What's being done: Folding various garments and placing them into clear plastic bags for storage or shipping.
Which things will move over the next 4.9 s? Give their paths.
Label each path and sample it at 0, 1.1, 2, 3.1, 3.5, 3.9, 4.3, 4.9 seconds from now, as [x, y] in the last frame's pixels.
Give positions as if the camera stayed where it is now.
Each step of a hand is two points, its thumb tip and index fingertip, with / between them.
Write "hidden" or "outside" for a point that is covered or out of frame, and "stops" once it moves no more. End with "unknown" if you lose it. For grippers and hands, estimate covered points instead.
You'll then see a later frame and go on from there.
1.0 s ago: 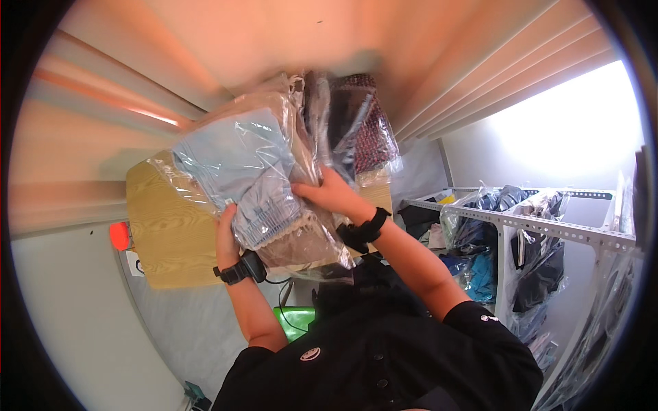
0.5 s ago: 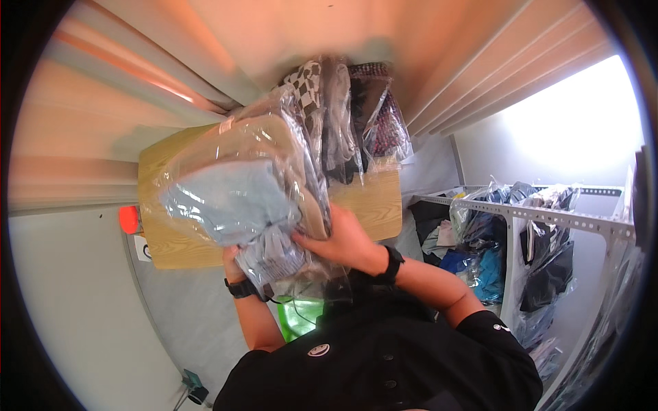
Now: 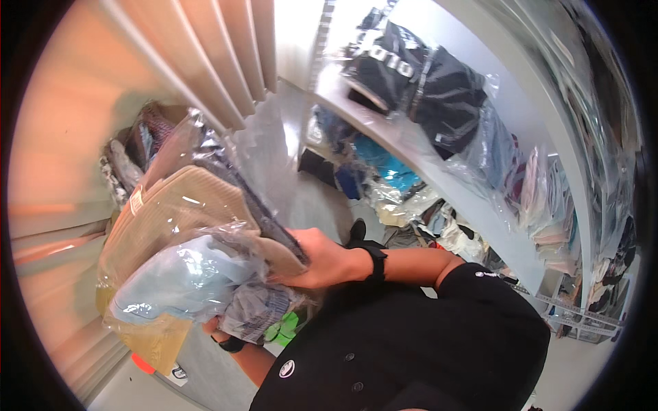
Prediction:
stack of bagged light blue and beige garments: [195, 252] [500, 183] [506, 180] [383, 60] [374, 55] stops
bagged red patterned garment: [156, 125] [156, 125] [156, 125] [156, 125] [156, 125] [156, 125] [156, 125] [176, 141]
left hand: [237, 301]/[232, 281] [514, 149]/[502, 124] [508, 120]/[510, 110] [409, 26]/[399, 6] [389, 52]/[369, 30] [318, 186]/[310, 173] [178, 276]/[170, 273] [197, 183]/[189, 173]
right hand: [280, 282]/[267, 242] [523, 176]/[517, 167] [531, 176]/[530, 166] [441, 68]/[447, 56] [417, 75]/[430, 66] [389, 178]/[382, 165] [245, 160]/[240, 150] [194, 152]/[209, 141]

